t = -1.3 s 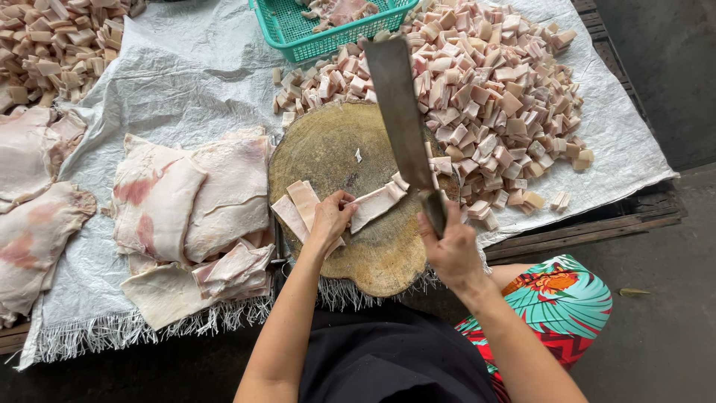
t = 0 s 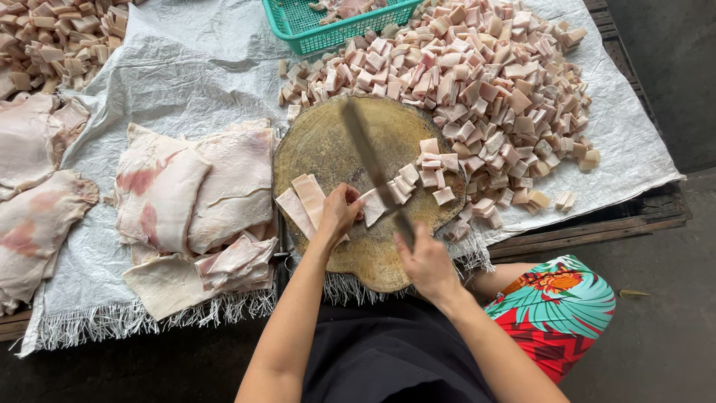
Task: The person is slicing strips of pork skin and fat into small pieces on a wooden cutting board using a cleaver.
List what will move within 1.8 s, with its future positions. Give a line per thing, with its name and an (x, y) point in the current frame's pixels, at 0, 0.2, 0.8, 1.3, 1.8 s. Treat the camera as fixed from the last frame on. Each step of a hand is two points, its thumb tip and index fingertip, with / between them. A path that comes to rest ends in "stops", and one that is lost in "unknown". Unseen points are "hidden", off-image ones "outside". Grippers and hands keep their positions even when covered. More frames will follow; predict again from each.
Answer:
steel cleaver: (373, 166) (375, 186) (375, 226) (419, 186) (412, 155)
strip of pork skin: (311, 198) (311, 198) (319, 211) (385, 175) (373, 202)
left hand: (361, 201)/(356, 199) (359, 201)/(353, 195) (312, 189)/(296, 179) (359, 195)/(368, 188) (348, 210)/(341, 198)
right hand: (400, 240)/(410, 235) (400, 240)/(413, 242) (410, 279)/(423, 274) (436, 242)/(449, 241) (436, 227)/(447, 220)

